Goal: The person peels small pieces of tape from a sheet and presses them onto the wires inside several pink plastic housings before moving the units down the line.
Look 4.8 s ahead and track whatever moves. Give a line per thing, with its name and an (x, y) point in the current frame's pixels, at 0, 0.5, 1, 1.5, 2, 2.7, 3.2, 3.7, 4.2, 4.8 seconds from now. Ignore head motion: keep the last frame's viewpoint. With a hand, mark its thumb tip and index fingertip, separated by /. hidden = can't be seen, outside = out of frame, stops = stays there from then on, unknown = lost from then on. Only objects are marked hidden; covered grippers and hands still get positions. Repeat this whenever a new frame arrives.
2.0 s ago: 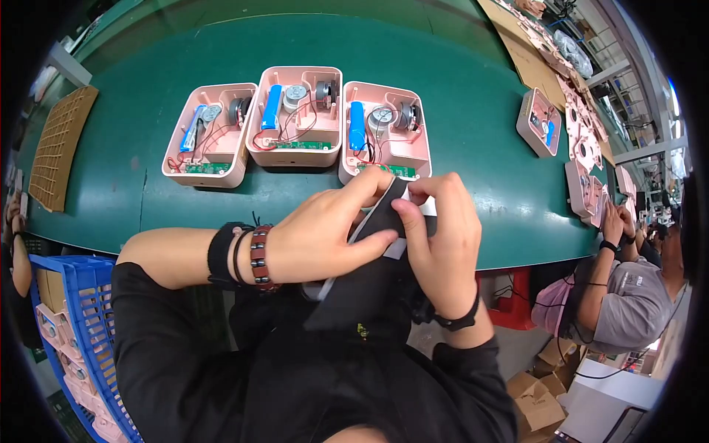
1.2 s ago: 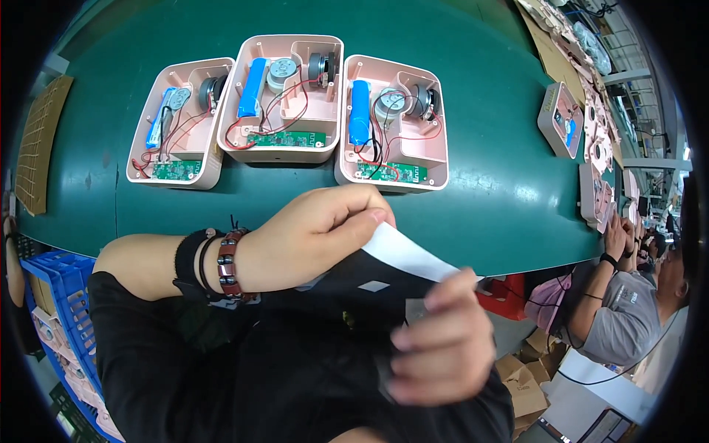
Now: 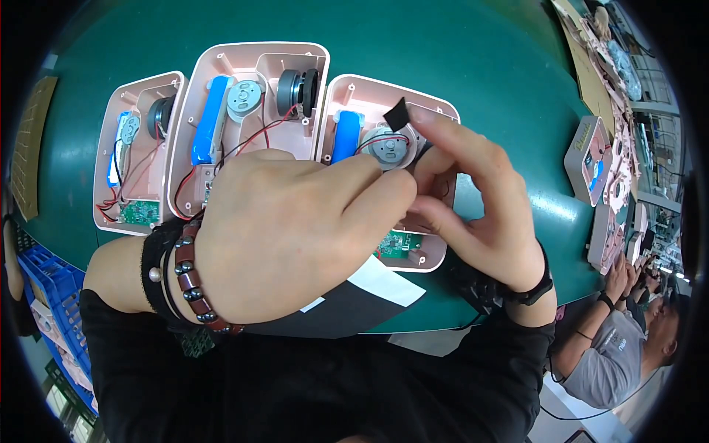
small black tape piece: (397, 115) (425, 213) (429, 228) (404, 208) (405, 203) (412, 211) (425, 201) (407, 203) (411, 216) (414, 203)
left hand: (363, 212)/(374, 195) (360, 214)/(381, 191) (364, 220)/(379, 200) (353, 208)/(359, 194) (357, 210)/(368, 199) (380, 204)/(387, 191) (405, 202)/(398, 183) (386, 219)/(394, 200) (377, 220)/(389, 210) (364, 212)/(378, 200)
right hand: (406, 217)/(398, 128) (425, 238)/(431, 199) (417, 258)/(446, 224) (411, 212)/(426, 197) (418, 188)/(438, 175) (439, 213)/(430, 225) (430, 218)/(429, 214) (430, 210)/(430, 196) (423, 218)/(426, 210) (419, 199)/(425, 187)

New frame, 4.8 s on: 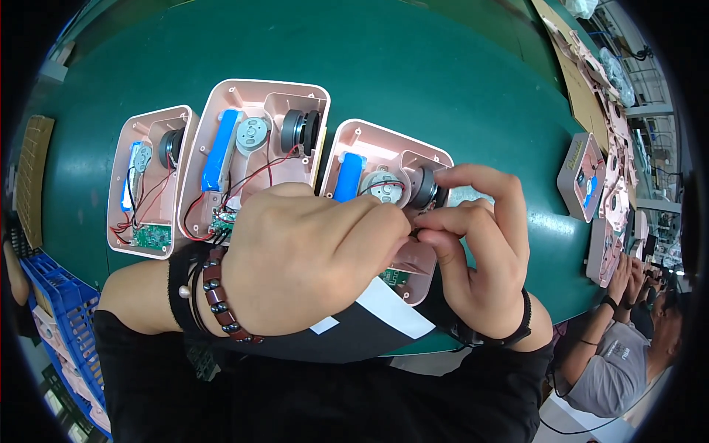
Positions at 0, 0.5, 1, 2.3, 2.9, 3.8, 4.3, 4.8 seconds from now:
pink housing with battery and speaker: (388, 205) (388, 205) (388, 205) (389, 217) (389, 213) (390, 214) (389, 217) (392, 221)
left hand: (369, 240)/(381, 230) (369, 239)/(382, 232) (378, 249)/(379, 244) (339, 258)/(356, 252) (336, 255)/(354, 245) (343, 260)/(358, 249) (344, 257)/(356, 249) (351, 267)/(359, 257)
right hand: (419, 228)/(425, 218) (410, 238)/(425, 229) (428, 253)/(426, 249) (394, 261)/(402, 253) (412, 258)/(409, 257) (398, 254)/(407, 254) (399, 259)/(405, 262) (396, 270)/(403, 269)

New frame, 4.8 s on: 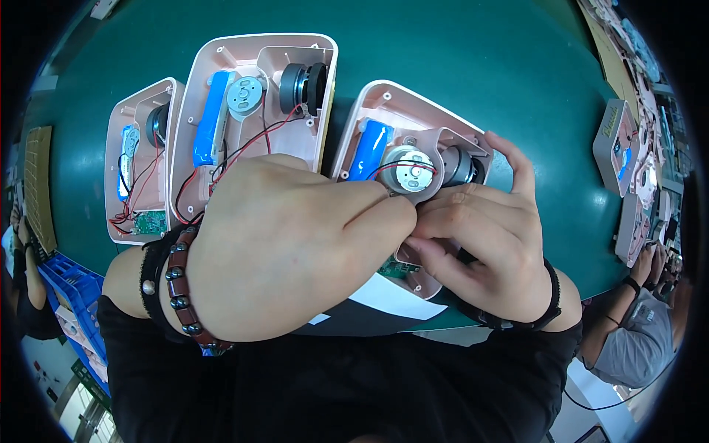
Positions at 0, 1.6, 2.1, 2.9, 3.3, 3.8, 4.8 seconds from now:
black tape sheet with white backing: (354, 315) (354, 315) (354, 315) (354, 315) (253, 271) (294, 161) (159, 139)
pink housing with battery and speaker: (412, 183) (403, 179) (406, 180) (563, 107) stops
left hand: (366, 238)/(374, 226) (345, 248)/(363, 227) (355, 245)/(364, 227) (134, 355)/(134, 338) (98, 272)/(100, 227) unknown
right hand: (417, 240)/(425, 239) (412, 226)/(419, 230) (419, 228)/(428, 212) (384, 245)/(421, 123) (288, 282)/(237, 155) (333, 98)/(350, 8) (311, 91)/(320, 77)

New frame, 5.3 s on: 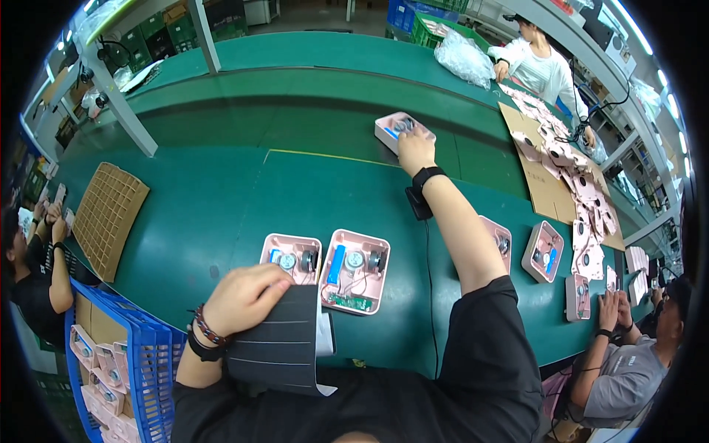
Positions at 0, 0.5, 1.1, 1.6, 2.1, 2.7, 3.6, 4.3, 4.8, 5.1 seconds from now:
black tape sheet with white backing: (277, 338) (263, 296) (331, 327) (379, 328) (382, 337) (164, 297) (326, 372) (189, 358) (283, 349) (299, 349)
small black tape piece: hidden hidden hidden hidden (425, 300) (428, 257) (354, 212) (355, 217) (359, 223) (361, 226)
pink housing with battery and speaker: (403, 134) (413, 240) (368, 248) (362, 253) (362, 253) (362, 253) (362, 253) (362, 258) stops
left hand: (286, 284)/(286, 284) (238, 249)/(236, 252) (352, 294)/(344, 280) (407, 293)/(410, 281) (410, 306)/(398, 294) (169, 200)/(185, 209) (355, 283)/(357, 259) (179, 329)/(172, 324) (281, 323)/(283, 322) (302, 312)/(309, 310)
right hand: (397, 150)/(401, 135) (397, 276)/(407, 259) (360, 290)/(354, 267) (421, 295)/(431, 270) (408, 308)/(425, 287) (414, 308)/(434, 263) (360, 271)/(356, 213) (363, 260)/(357, 217) (354, 272)/(349, 233) (355, 275)/(352, 237)

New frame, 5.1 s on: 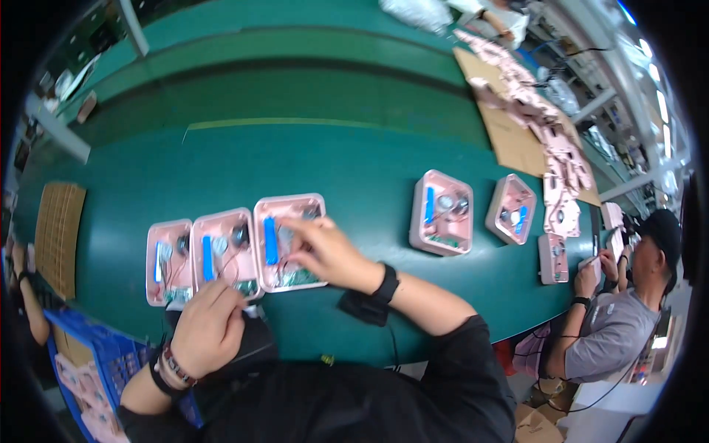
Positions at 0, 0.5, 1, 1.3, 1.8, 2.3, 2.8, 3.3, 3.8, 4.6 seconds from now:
black tape sheet with white backing: (238, 349) (218, 339) (238, 319) stops
small black tape piece: (287, 201) (292, 207) (290, 206) (285, 205) (289, 210) (291, 213) (307, 250) (303, 256) (305, 254) (305, 261)
left hand: (232, 310)/(238, 307) (220, 311)/(226, 270) (252, 300)/(238, 289) (280, 288)/(271, 281) (286, 260)/(282, 254) (289, 262)/(288, 256) (291, 259)/(288, 257) (289, 257)/(286, 256) (294, 259)/(290, 258) (297, 263)/(294, 257)
right hand: (289, 257)/(276, 216) (307, 250)/(291, 210) (305, 254)/(289, 210) (300, 258)/(286, 209) (310, 261)/(289, 217) (311, 262)/(291, 220) (310, 252)/(311, 245) (305, 259)/(309, 249) (314, 257)/(314, 251) (316, 268)/(311, 262)

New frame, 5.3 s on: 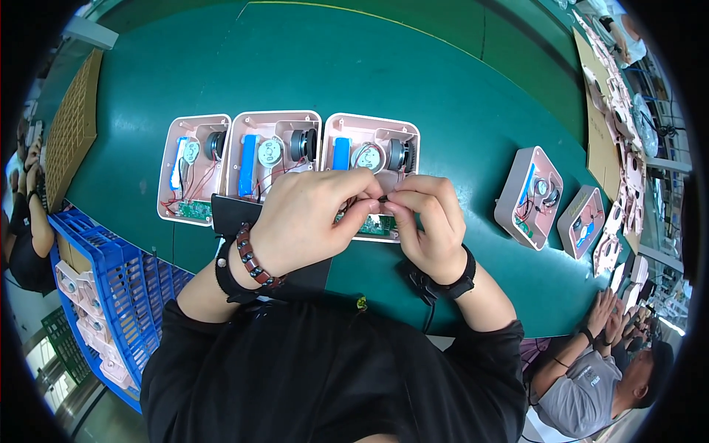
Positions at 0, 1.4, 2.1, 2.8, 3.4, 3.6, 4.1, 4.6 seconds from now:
small black tape piece: (383, 199) hidden hidden (371, 207) (368, 204) (368, 204) hidden hidden
left hand: (370, 202)/(367, 199) (366, 198)/(361, 196) (371, 194)/(361, 193) (361, 210)/(354, 209) (356, 208)/(353, 202) (356, 206)/(352, 203) (357, 210)/(354, 205) (355, 194)/(352, 187)
right hand: (388, 199)/(392, 194) (385, 196)/(388, 188) (392, 202)/(390, 196) (381, 207)/(384, 204) (375, 209)/(381, 204) (374, 209)/(381, 206) (382, 201)/(384, 201) (380, 193)/(383, 190)

